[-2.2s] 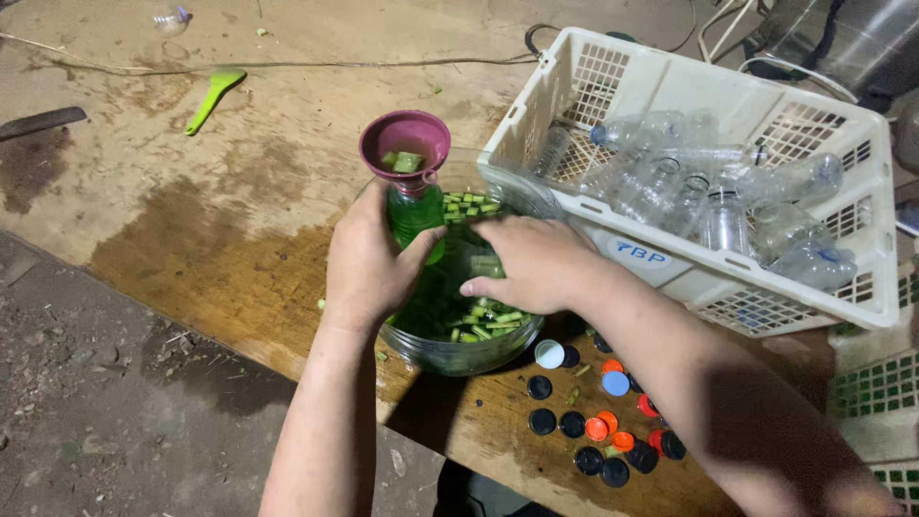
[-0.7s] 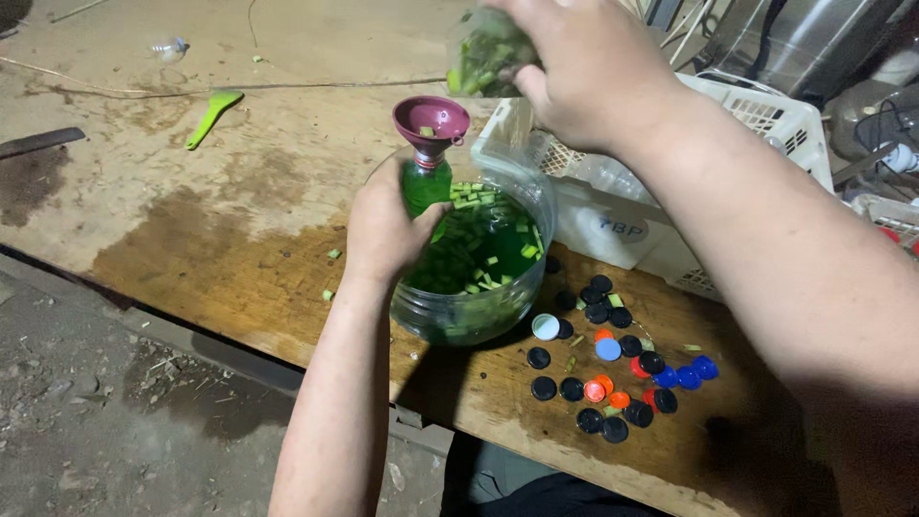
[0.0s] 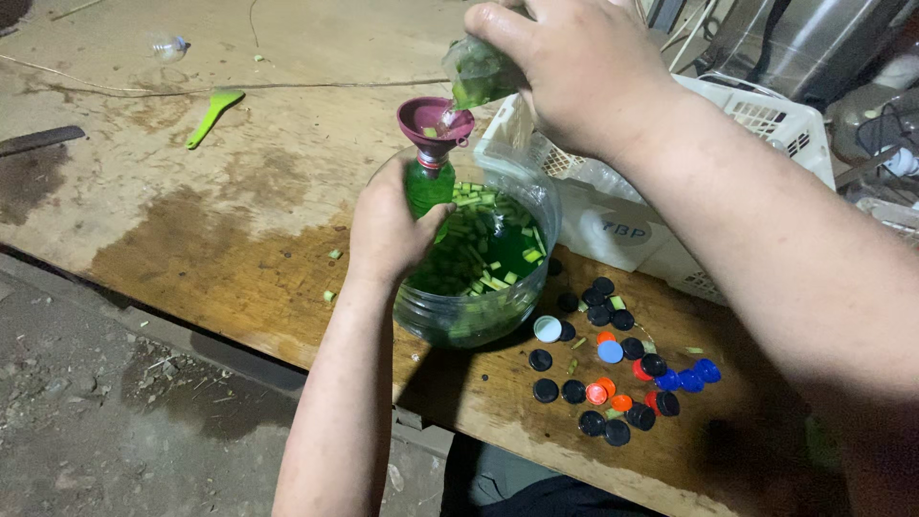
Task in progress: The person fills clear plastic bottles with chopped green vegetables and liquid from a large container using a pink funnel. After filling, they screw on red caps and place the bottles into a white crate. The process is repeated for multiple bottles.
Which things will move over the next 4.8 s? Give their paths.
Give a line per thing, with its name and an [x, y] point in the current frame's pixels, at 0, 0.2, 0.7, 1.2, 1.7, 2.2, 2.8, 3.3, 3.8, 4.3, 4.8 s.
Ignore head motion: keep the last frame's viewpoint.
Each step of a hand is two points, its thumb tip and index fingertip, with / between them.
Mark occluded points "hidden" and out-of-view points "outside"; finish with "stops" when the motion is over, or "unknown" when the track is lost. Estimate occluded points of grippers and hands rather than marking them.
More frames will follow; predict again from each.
pink funnel: [435, 125] [433, 124] [420, 114] [436, 120] [504, 111] [501, 169] [514, 195] stops
clear plastic scoop cup: [482, 70] [487, 66] [499, 181] [485, 233] stops
clear bottle with red neck ring: [429, 194] [429, 192] [425, 186] [433, 187] [438, 185] [439, 180] [465, 142] [632, 286] [656, 329] [702, 345] [766, 360]
red bottle cap: hidden hidden hidden hidden hidden hidden hidden hidden hidden [810, 333] [844, 353]
left hand: [450, 207]/[424, 161] [450, 206]/[423, 163] [448, 199]/[415, 159] [452, 204]/[427, 154] [443, 213]/[428, 161] [447, 209]/[430, 158] [485, 163]/[460, 114] [660, 322]/[644, 245] [682, 360]/[672, 302] [725, 378]/[719, 317] [819, 412]/[800, 340]
right hand: [522, 78]/[488, 26] [519, 73]/[492, 17] [493, 194]/[511, 145] [457, 149]/[459, 111] [515, 143]/[528, 126] [509, 191]/[515, 162] [630, 268]/[634, 247] [648, 385]/[643, 361] [675, 396]/[672, 371] [815, 359]/[846, 339] [870, 377]/[851, 336]

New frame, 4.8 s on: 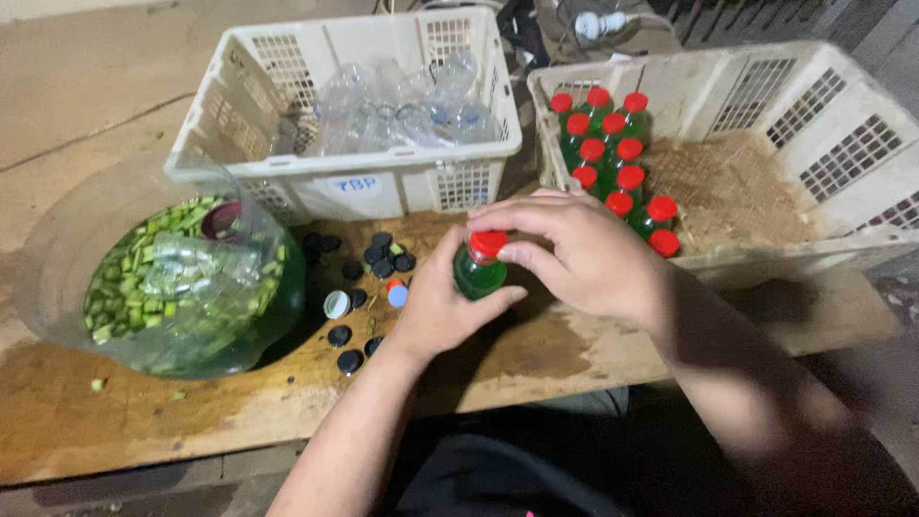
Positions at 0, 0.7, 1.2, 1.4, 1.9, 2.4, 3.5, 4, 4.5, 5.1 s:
clear bottle with red neck ring: [480, 269] [533, 270] [654, 117] [700, 53] [644, 152] [650, 158] [624, 132] stops
red bottle cap: [488, 243] [547, 246] [684, 82] [723, 16] [657, 130] [657, 139] [627, 113] stops
left hand: [516, 296]/[487, 240] [572, 292]/[548, 257] [694, 138]/[655, 109] [726, 87]/[708, 23] [638, 138]/[636, 90] [658, 116]/[662, 69] [381, 78]/[358, 55] [388, 116]/[360, 118] [393, 59]/[403, 94] [355, 139]/[345, 143]
right hand: [502, 256]/[477, 227] [528, 249]/[571, 254] [654, 104]/[708, 100] [696, 40]/[738, 23] [648, 139]/[666, 123] [648, 151]/[649, 125] [401, 78]/[415, 57] [398, 142]/[412, 100] [395, 82]/[415, 44] [402, 78]/[418, 46]

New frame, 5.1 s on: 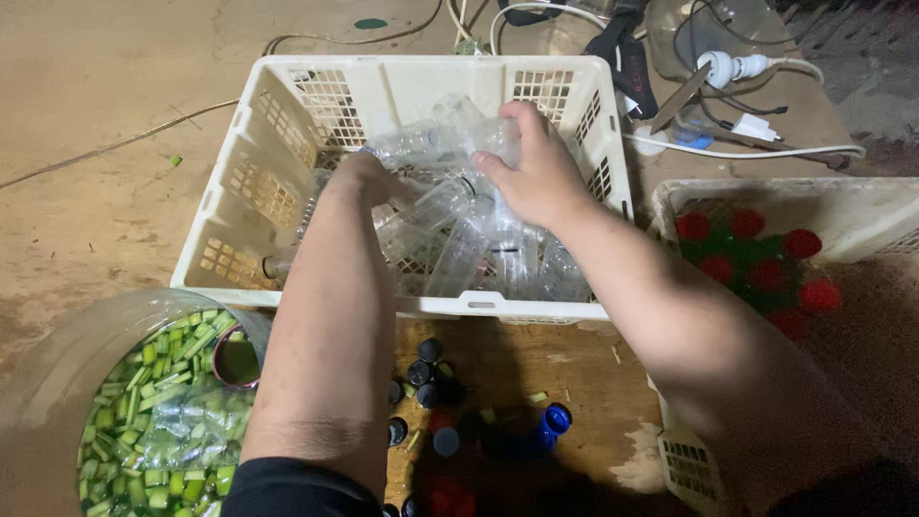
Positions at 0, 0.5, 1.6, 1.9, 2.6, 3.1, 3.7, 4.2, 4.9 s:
clear bottle with blue neck ring: hidden hidden hidden hidden hidden hidden hidden [549, 166] [514, 87]
clear bottle with black neck ring: hidden hidden [410, 146] [419, 126] [466, 135] [472, 142] [512, 149] [511, 159] hidden
clear bottle with orange-red neck ring: hidden [425, 124] [494, 127] [496, 135] hidden hidden hidden hidden hidden
left hand: [399, 188]/[386, 188] [361, 55]/[355, 77] [405, 165]/[385, 170] [366, 111]/[369, 128] [379, 168]/[374, 163] [392, 204]/[369, 187] [403, 94]/[408, 109] [406, 163]/[373, 153] [403, 127]/[389, 129]
right hand: [480, 158]/[505, 112] [473, 158]/[511, 95] [485, 157]/[524, 124] [482, 160]/[518, 134] [498, 127]/[524, 109] [499, 130]/[526, 112] [497, 142]/[522, 122] [538, 174]/[558, 117] [565, 70]/[589, 55]

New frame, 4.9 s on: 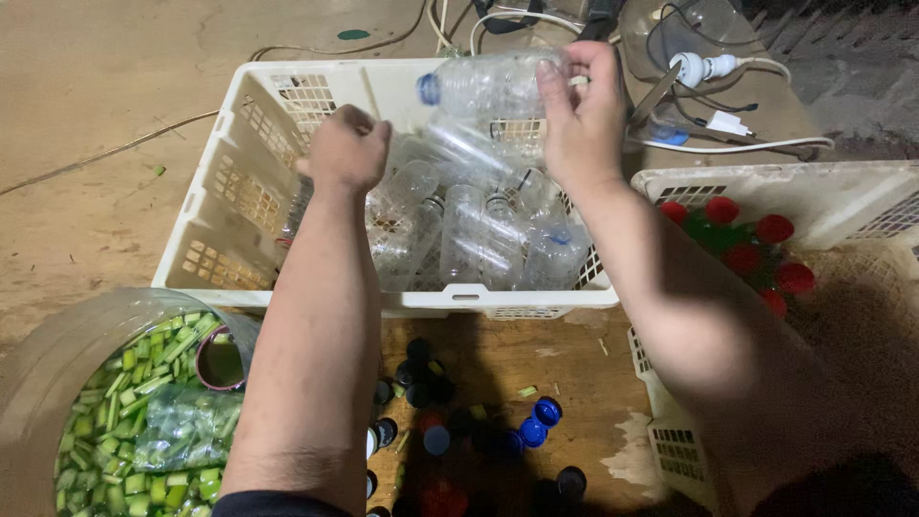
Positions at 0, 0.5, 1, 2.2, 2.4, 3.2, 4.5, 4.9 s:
clear bottle with red neck ring: hidden hidden hidden hidden hidden hidden [319, 236] [350, 242]
clear bottle with blue neck ring: [491, 86] [429, 106] [383, 76] [372, 153] stops
clear bottle with black neck ring: [462, 234] [462, 234] [465, 232] [496, 109] [496, 91] [485, 107] [498, 123] [506, 119]
slim clear plastic bottle: hidden hidden hidden [423, 259] [424, 257] [432, 154] [433, 235] [433, 235]
left hand: [386, 129]/[373, 131] [429, 104]/[420, 92] [400, 88]/[362, 83] [449, 191]/[412, 187] [461, 201]/[423, 200] [420, 104]/[413, 109] [475, 154]/[468, 109] [379, 197]/[355, 180]
right hand: [540, 69]/[563, 54] [460, 186]/[473, 146] [467, 260]/[468, 174] [507, 132]/[548, 104] [505, 130]/[545, 119] [499, 129]/[543, 136] [506, 122]/[514, 79] [509, 105]/[539, 74]

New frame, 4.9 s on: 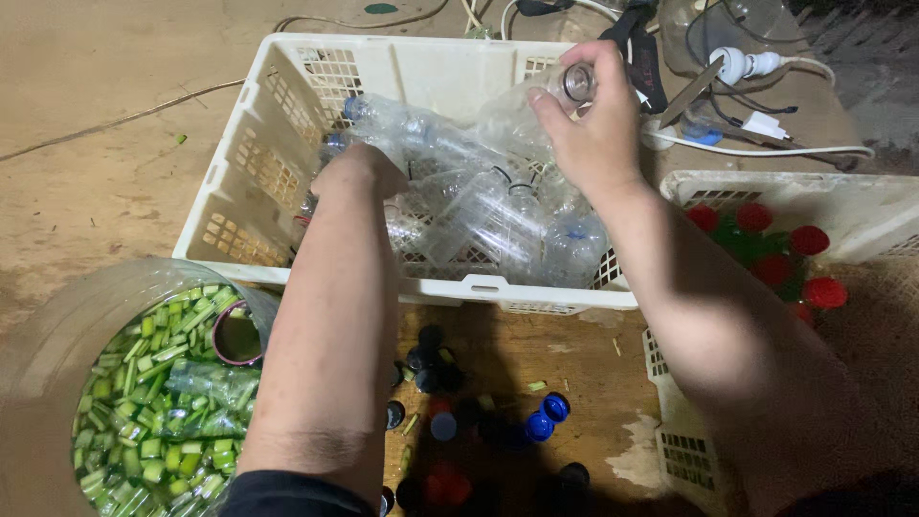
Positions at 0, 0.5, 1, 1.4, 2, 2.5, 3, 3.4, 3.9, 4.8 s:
pink funnel: [238, 333] [238, 333] [238, 333] [206, 341] [150, 355] [106, 412] [62, 399] outside outside outside
clear plastic scoop cup: [211, 398] [211, 398] [211, 398] [211, 398] [211, 398] [211, 398] [211, 398] [211, 398] [182, 392] [102, 377]
clear bottle with red neck ring: [366, 230] [360, 90] outside outside outside outside outside outside outside outside
clear bottle with black neck ring: [531, 109] [476, 133] [464, 158] [436, 164] stops
left hand: [397, 184]/[374, 166] [404, 79]/[354, 45] outside [70, 405]/outside [35, 434]/outside [69, 421]/outside [89, 444]/[10, 396] [49, 432]/outside [44, 434]/outside [51, 431]/outside
right hand: [536, 96]/[569, 64] [487, 164]/[523, 129] [405, 197]/[414, 158] [217, 348]/[208, 345] [153, 363]/[157, 354] [98, 404]/[89, 409] [18, 385]/outside [171, 392]/[164, 356] [255, 438]/[259, 382] [161, 417]/[77, 339]

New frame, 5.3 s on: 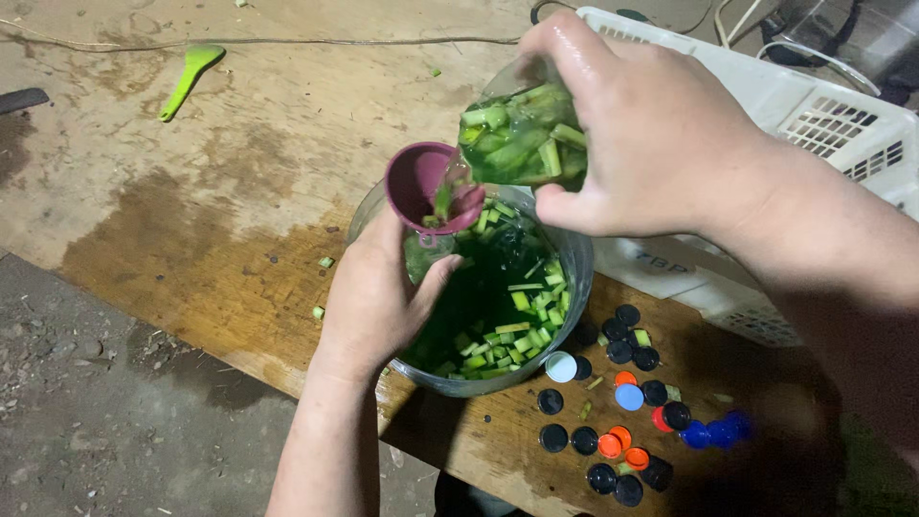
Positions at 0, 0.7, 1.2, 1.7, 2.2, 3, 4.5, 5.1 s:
clear plastic scoop cup: [524, 132] [503, 115] [497, 108] [497, 112] [538, 134] [554, 154] [485, 130] [529, 199]
right hand: [542, 185]/[536, 61] [524, 170]/[515, 34] [524, 158]/[505, 30] [514, 161]/[495, 29] [545, 194]/[551, 71] [534, 198]/[568, 100] [523, 136]/[498, 50] [523, 232]/[541, 133]

